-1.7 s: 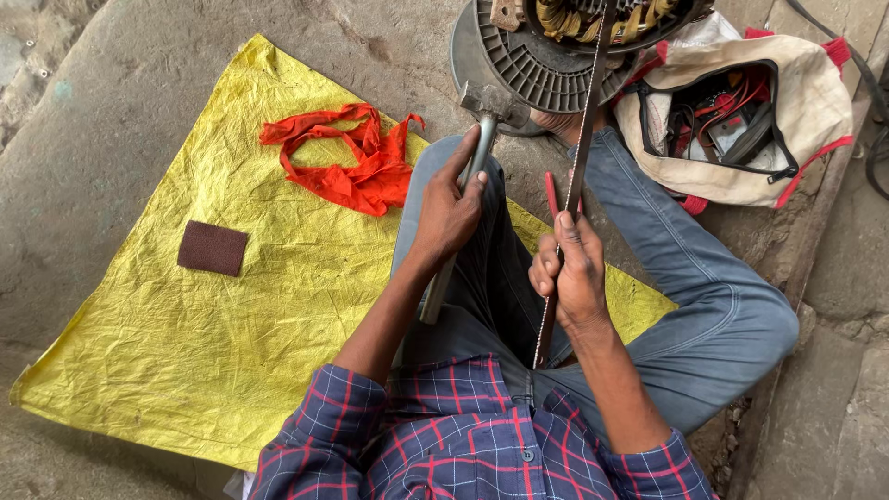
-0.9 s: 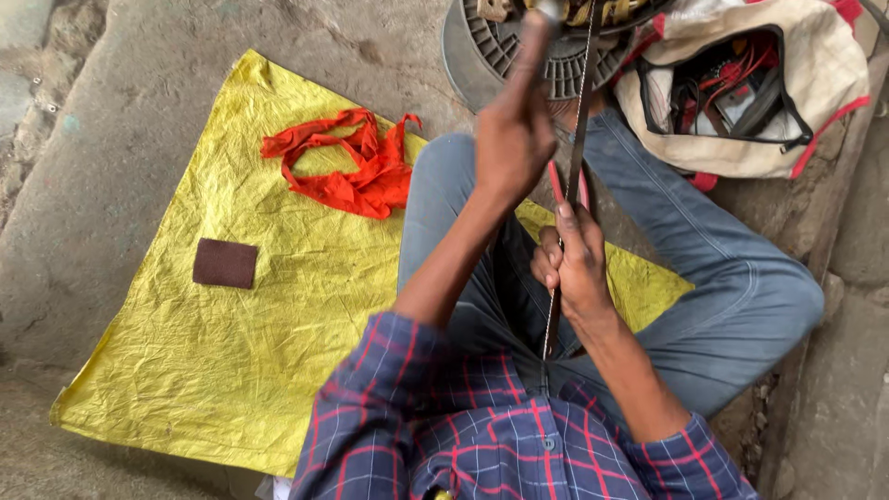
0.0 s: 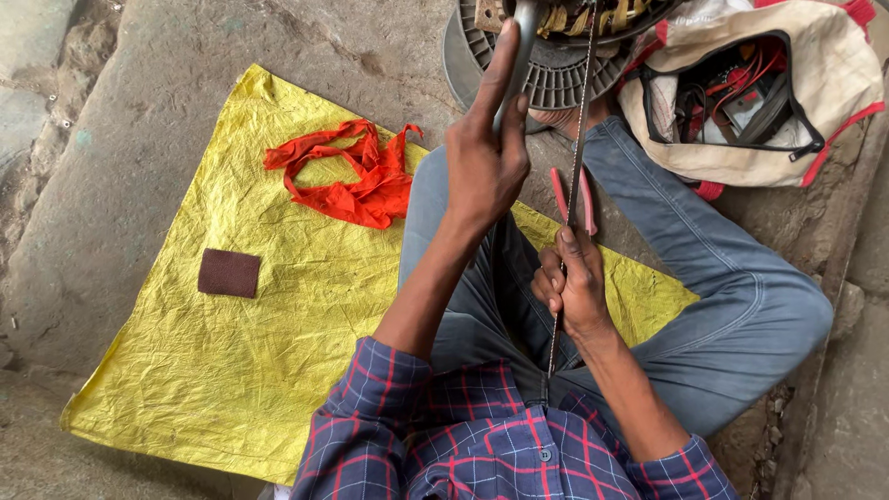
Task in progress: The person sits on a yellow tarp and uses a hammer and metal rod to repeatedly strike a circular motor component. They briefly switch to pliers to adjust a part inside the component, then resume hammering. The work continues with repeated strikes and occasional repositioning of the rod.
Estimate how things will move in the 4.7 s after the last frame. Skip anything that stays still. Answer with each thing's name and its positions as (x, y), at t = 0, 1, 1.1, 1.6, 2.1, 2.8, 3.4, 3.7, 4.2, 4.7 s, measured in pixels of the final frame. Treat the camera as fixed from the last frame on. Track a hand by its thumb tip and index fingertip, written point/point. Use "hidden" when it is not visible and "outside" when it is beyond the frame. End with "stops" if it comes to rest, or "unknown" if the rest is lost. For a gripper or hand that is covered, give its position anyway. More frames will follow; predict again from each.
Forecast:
metal hammer with grey handle: (517, 69) (528, 77) (500, 112) (497, 93) (526, 73) (518, 81) (534, 80) (480, 137) (462, 184) (463, 163)
long hacksaw blade: (574, 187) (576, 174) (565, 183) (574, 179) (561, 177) (563, 176) (555, 161) (551, 169) (547, 158) (528, 145)
left hand: (521, 105)/(506, 45) (528, 109)/(530, 35) (505, 130)/(495, 66) (505, 123)/(484, 58) (542, 121)/(512, 43) (546, 142)/(523, 60) (521, 127)/(526, 53) (483, 151)/(490, 99) (472, 184)/(458, 139) (478, 158)/(460, 114)
right hand: (567, 228)/(559, 254) (564, 226)/(559, 248) (556, 246)/(546, 248) (565, 218)/(550, 232) (561, 182)/(557, 210) (564, 167)/(564, 200) (554, 179)/(533, 183) (547, 198)/(539, 216) (540, 176)/(522, 197) (523, 178)/(502, 205)

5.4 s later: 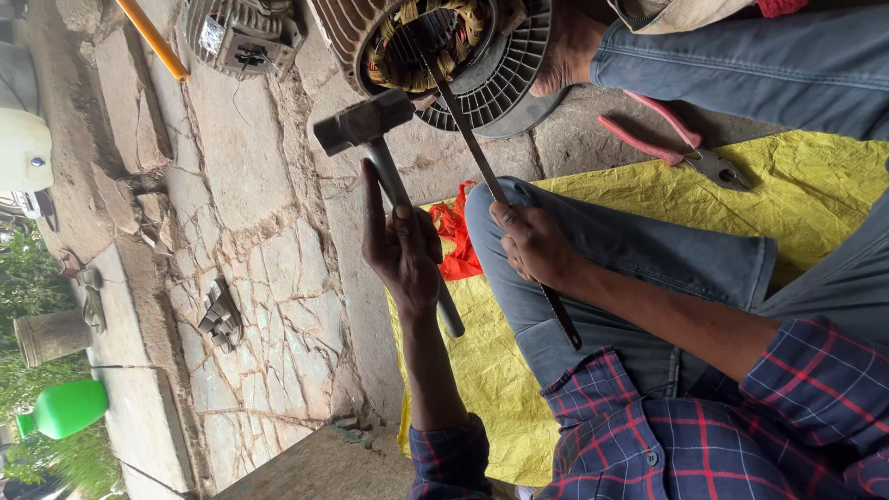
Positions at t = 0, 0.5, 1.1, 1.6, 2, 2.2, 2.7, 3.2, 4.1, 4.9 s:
metal hammer with grey handle: (397, 194) (402, 158) (424, 135) (417, 166) (390, 166) (408, 164) (400, 172) (397, 162) (406, 214) (409, 204)
long hacksaw blade: (490, 181) (487, 180) (493, 183) (495, 200) (484, 188) (487, 200) (492, 216) (488, 183) (495, 211) (493, 210)
left hand: (401, 210)/(367, 170) (416, 171)/(391, 127) (429, 163)/(411, 116) (423, 185)/(401, 141) (407, 170)/(379, 129) (420, 186)/(400, 136) (401, 200)/(378, 159) (407, 183)/(383, 140) (415, 226)/(387, 190) (423, 217)/(386, 179)
right hand: (495, 206)/(509, 239) (492, 191)/(510, 226) (484, 186)/(501, 227) (496, 209)/(507, 258) (489, 196)/(503, 228) (485, 202)/(498, 237) (490, 228)/(500, 262) (489, 191)/(502, 225) (495, 219)/(506, 253) (493, 222)/(505, 258)

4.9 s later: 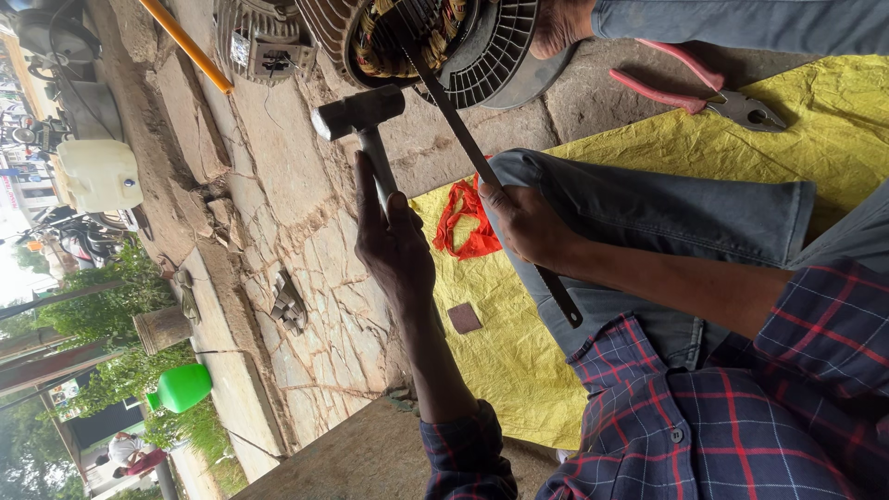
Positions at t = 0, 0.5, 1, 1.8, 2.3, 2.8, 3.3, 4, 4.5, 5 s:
metal hammer with grey handle: (383, 178) (372, 168) (409, 119) (381, 121) (379, 157) (378, 164) (417, 122) (414, 124) (379, 156) (425, 135)
long hacksaw blade: (485, 172) (488, 176) (496, 176) (493, 187) (490, 193) (496, 181) (494, 171) (491, 171) (495, 168) (506, 169)
left hand: (398, 189)/(359, 156) (390, 178)/(345, 147) (415, 153)/(391, 104) (398, 141)/(372, 92) (395, 174)/(358, 140) (398, 174)/(361, 144) (418, 153)/(390, 114) (421, 155)/(391, 108) (401, 169)/(370, 136) (438, 162)/(413, 119)
right hand: (486, 185)/(506, 220) (487, 185)/(508, 223) (489, 182)/(507, 219) (501, 204)/(526, 230) (497, 220)/(516, 251) (499, 196)/(525, 226) (490, 175)/(516, 212) (479, 172)/(508, 216) (494, 168)/(521, 201) (501, 159)/(523, 194)

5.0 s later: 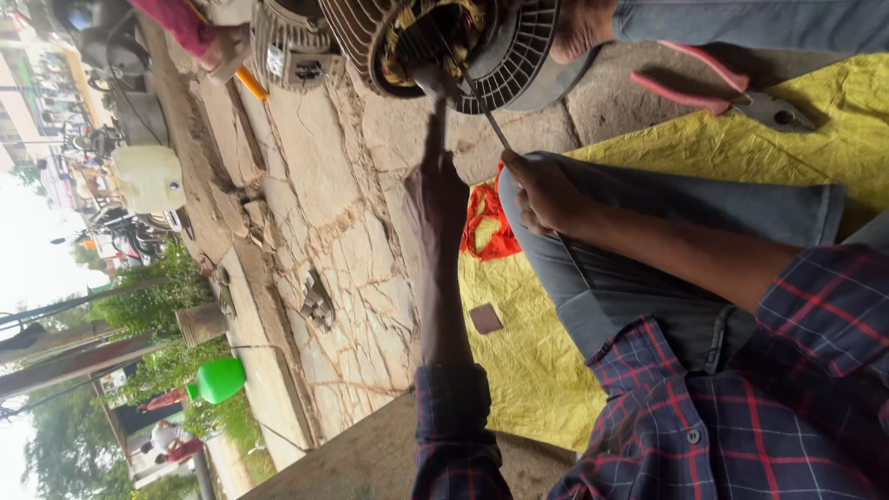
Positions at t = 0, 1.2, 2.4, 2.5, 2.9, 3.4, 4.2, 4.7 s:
metal hammer with grey handle: (436, 132) (491, 220) (453, 205) (419, 181) (419, 122) (408, 135) (404, 163) (400, 155)
long hacksaw blade: (514, 164) (497, 170) (506, 183) (507, 179) (515, 189) stops
left hand: (448, 158)/(425, 117) (502, 214)/(474, 199) (459, 209)/(426, 182) (428, 197)/(394, 169) (433, 134)/(410, 86) (426, 151)/(401, 109) (418, 183)/(386, 151) (416, 175)/(378, 145)
right hand: (509, 154)/(530, 187) (505, 192)/(520, 220) (504, 193)/(529, 231) (508, 188)/(530, 223) (511, 191)/(532, 223) (524, 215)/(534, 241) (521, 222)/(536, 255) (521, 207)/(538, 240)

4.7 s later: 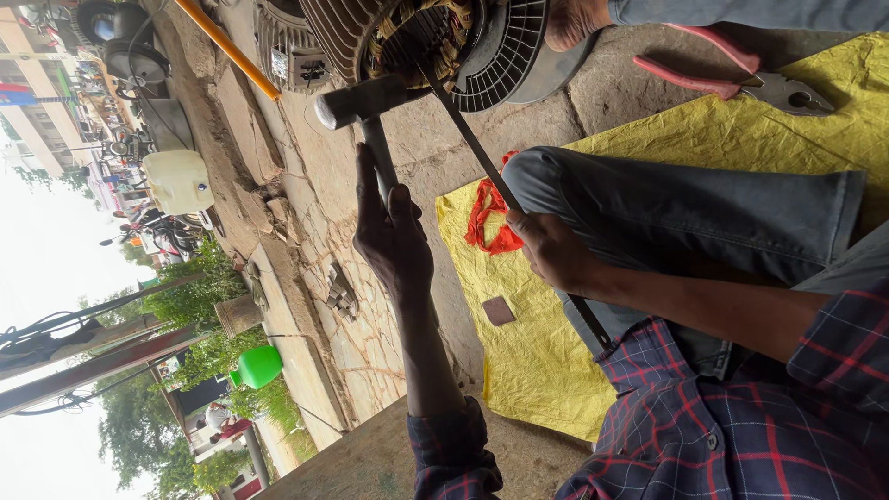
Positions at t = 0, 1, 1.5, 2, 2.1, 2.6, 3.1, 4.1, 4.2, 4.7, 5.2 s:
metal hammer with grey handle: (383, 164) (410, 124) (406, 145) (427, 127) (430, 120) (453, 180) (520, 203) (453, 146) (466, 104) (463, 105) (461, 164)
long hacksaw blade: (508, 197) (499, 176) (491, 179) (507, 167) (519, 170) (542, 187) (516, 139) (519, 140) (513, 134) (533, 141) (530, 153)
left hand: (400, 184)/(361, 154) (424, 156)/(399, 105) (428, 165)/(398, 121) (438, 152)/(405, 108) (441, 146)/(411, 99) (464, 182)/(427, 151) (524, 207)/(505, 172) (470, 147)/(424, 133) (475, 111)/(427, 92) (480, 105)/(416, 85) (472, 171)/(438, 152)
right hand: (514, 211)/(532, 244) (492, 166)/(495, 201) (489, 179)/(504, 212) (510, 168)/(530, 208) (515, 173)/(531, 218) (563, 214)/(589, 243) (540, 201)/(571, 205) (531, 177)/(569, 192) (532, 177)/(561, 190) (555, 192)/(584, 201) (570, 221)/(584, 217)

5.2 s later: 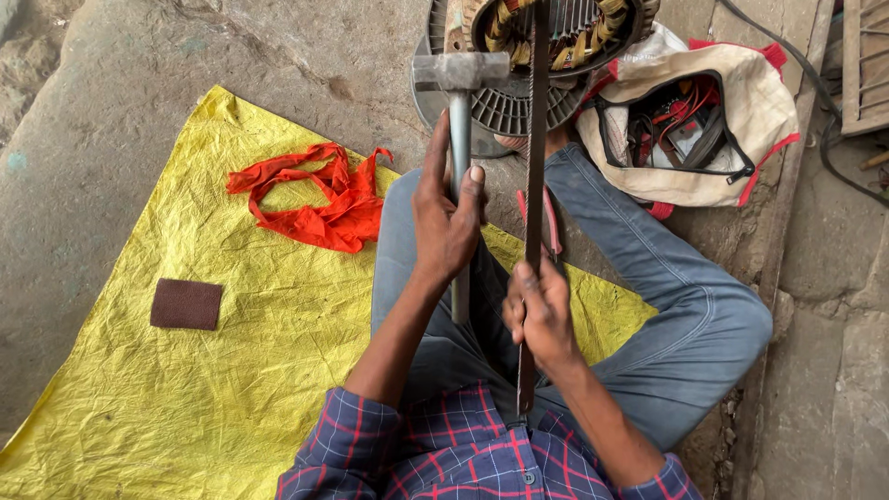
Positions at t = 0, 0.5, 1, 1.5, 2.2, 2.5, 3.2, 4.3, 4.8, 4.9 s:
metal hammer with grey handle: (460, 150) (466, 143) (468, 134) (474, 126) (475, 114) (510, 107) (470, 119) stops
long hacksaw blade: (533, 208) (553, 194) (550, 191) (552, 188) (549, 187) (559, 197) (555, 200) (551, 191) stops
left hand: (473, 168)/(440, 114) (475, 158)/(447, 101) (476, 152)/(449, 95) (479, 149)/(455, 88) (484, 135)/(461, 75) (515, 116)/(506, 45) (477, 136)/(452, 75) (475, 147)/(448, 90) stops
right hand: (524, 268)/(512, 270) (544, 236)/(526, 216) (542, 225)/(518, 210) (544, 218)/(515, 216) (541, 218)/(515, 217) (547, 226)/(537, 206) (545, 240)/(530, 258) (544, 227)/(528, 248) stops

